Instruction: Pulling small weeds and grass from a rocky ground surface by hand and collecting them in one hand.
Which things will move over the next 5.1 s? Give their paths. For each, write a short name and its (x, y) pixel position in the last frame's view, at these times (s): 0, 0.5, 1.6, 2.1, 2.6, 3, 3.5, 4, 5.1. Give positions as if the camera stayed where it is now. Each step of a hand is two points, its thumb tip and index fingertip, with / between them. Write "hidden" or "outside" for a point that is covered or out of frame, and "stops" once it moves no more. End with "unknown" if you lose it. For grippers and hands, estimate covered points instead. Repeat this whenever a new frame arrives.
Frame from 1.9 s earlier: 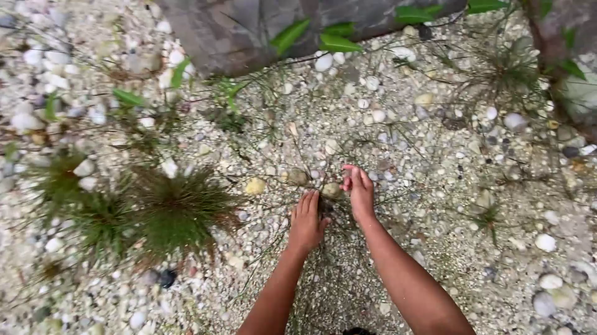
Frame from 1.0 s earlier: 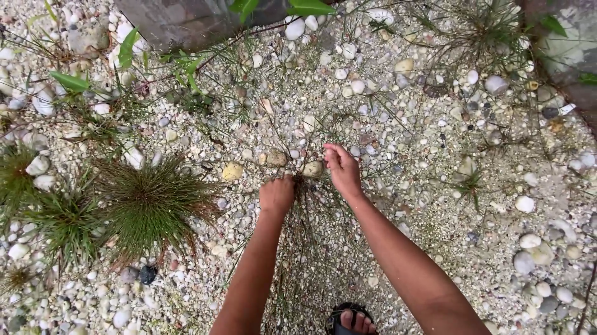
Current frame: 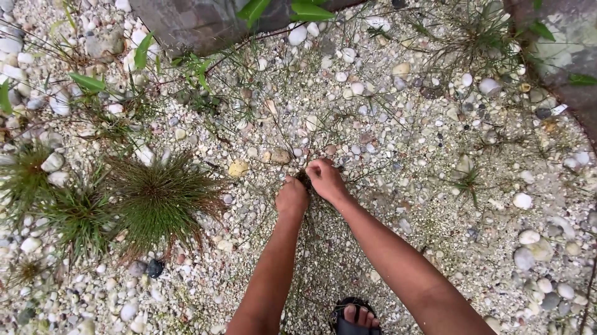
bunch of thin green grass weeds: (302, 179) (304, 193) (299, 214) (272, 173) (194, 146) (259, 166) (283, 182) (287, 180) (260, 175)
left hand: (301, 193)/(287, 182) (303, 183)/(309, 194) (297, 218)/(307, 223) (262, 146)/(275, 164) (188, 102)/(203, 127) (271, 169)/(268, 160) (280, 191)/(278, 182) (290, 189)/(288, 180) (273, 181)/(274, 186)
right hand: (305, 172)/(307, 169) (301, 184)/(299, 193) (292, 213)/(294, 227) (316, 170)/(287, 161) (261, 216)/(274, 222) (317, 179)/(314, 168) (327, 171)/(321, 159) (288, 187)/(282, 168) (295, 181)/(296, 181)

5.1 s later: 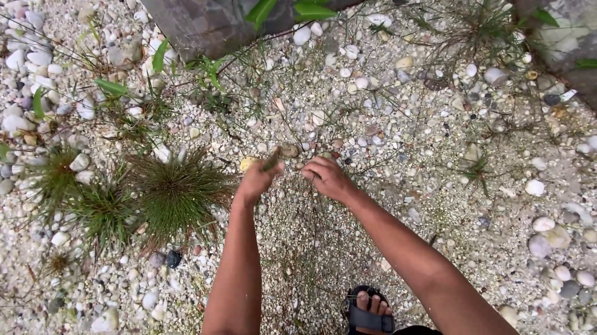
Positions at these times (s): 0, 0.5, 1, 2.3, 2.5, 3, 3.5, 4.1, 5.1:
bunch of thin green grass weeds: (270, 163) (265, 162) (309, 179) (225, 174) (266, 181) (295, 181) (244, 160) (253, 166) (242, 187)
left hand: (282, 171)/(283, 176) (272, 160)/(279, 169) (311, 179)/(317, 186) (223, 145)/(229, 151) (281, 168)/(279, 173) (301, 185)/(297, 187) (242, 144)/(256, 152) (253, 155)/(266, 162) (233, 170)/(231, 168)
right hand: (303, 171)/(304, 172) (314, 171)/(327, 153) (324, 189)/(331, 178) (321, 183)/(332, 180) (309, 189)/(329, 182) (299, 202)/(296, 204) (323, 153)/(323, 151) (305, 150)/(305, 153) (310, 167)/(313, 156)

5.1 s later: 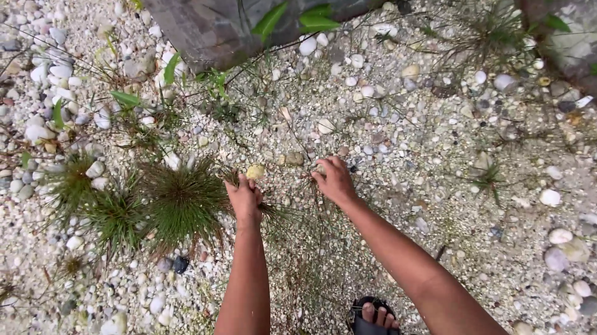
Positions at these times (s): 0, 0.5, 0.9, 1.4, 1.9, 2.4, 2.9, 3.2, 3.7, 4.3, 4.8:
bunch of thin green grass weeds: (246, 193) (262, 184) (271, 191) (290, 191) (258, 179) (312, 190) (316, 190) (314, 188) (311, 185) (312, 200) (297, 197)
left hand: (238, 176)/(237, 174) (265, 176)/(270, 178) (275, 183)/(283, 187) (292, 182)/(300, 188) (269, 171)/(274, 172) (314, 200)/(304, 191) (325, 201)/(312, 207) (319, 200)/(308, 199) (313, 187)/(307, 194) (315, 201)/(320, 208) (302, 192)/(312, 199)
right hand: (314, 174)/(317, 163) (303, 151)/(305, 157) (312, 165)/(313, 173) (301, 200)/(299, 200) (344, 179)/(345, 172) (324, 202)/(329, 200) (339, 189)/(332, 186) (340, 185)/(334, 183) (320, 203)/(313, 199) (317, 190)/(316, 193) (316, 165)/(310, 173)

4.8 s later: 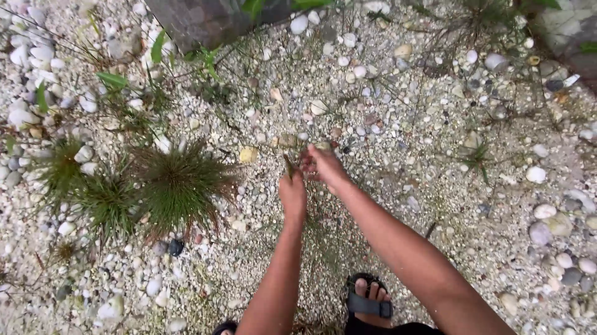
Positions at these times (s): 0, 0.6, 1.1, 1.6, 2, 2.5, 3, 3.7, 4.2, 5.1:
bunch of thin green grass weeds: (291, 177) (272, 127) (311, 178) (324, 181) (315, 185) (276, 162) (313, 158) (309, 167) (271, 147) (306, 177)
left hand: (295, 171)/(306, 179) (282, 127)/(293, 127) (312, 174)/(320, 184) (330, 173)/(329, 186) (324, 178)/(318, 186) (289, 155)/(290, 160) (320, 174)/(307, 153) (314, 172)/(306, 165) (274, 132)/(283, 139) (309, 182)/(297, 179)
right hand: (309, 144)/(303, 153) (334, 172)/(338, 163) (338, 182)/(342, 177) (333, 181)/(328, 189) (327, 196)/(322, 193) (300, 168)/(297, 177) (332, 163)/(330, 162) (328, 165)/(323, 165) (344, 162)/(338, 158) (329, 179)/(329, 191)

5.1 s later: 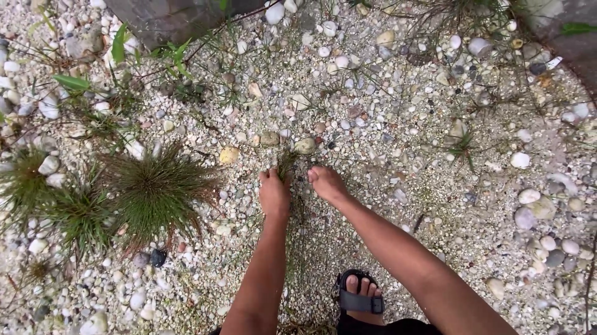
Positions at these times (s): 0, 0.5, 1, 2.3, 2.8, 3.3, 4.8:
bunch of thin green grass weeds: (286, 174) (287, 167) (280, 180) (288, 158) (287, 158) (275, 154) (288, 167)
left hand: (289, 179)/(277, 177) (290, 179)/(287, 176) (287, 157)/(289, 173) (317, 170)/(279, 155) (314, 159)/(305, 161) (286, 160)/(288, 161) (310, 162)/(304, 180)
right hand: (310, 175)/(311, 187) (316, 177)/(312, 186) (291, 178)/(287, 181) (295, 144)/(296, 139) (294, 139)/(290, 141) (305, 127)/(289, 132) (306, 167)/(306, 164)

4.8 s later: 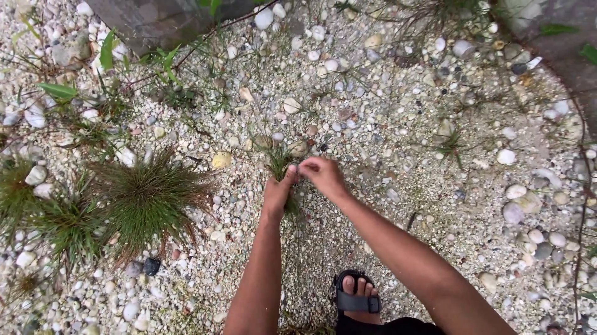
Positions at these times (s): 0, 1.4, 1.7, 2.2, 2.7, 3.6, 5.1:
bunch of thin green grass weeds: (281, 172) (276, 136) (271, 132) (269, 144) (270, 147) (270, 139) (258, 143)
left hand: (302, 166)/(297, 184) (283, 127)/(291, 140) (277, 129)/(285, 141) (276, 144)/(284, 150) (277, 147)/(284, 158) (281, 140)/(278, 144) (268, 142)/(269, 146)
right hand: (299, 171)/(299, 168) (309, 116)/(312, 103) (304, 99)/(305, 104) (313, 94)/(311, 106) (349, 104)/(337, 113) (300, 120)/(297, 106) (330, 123)/(326, 105)

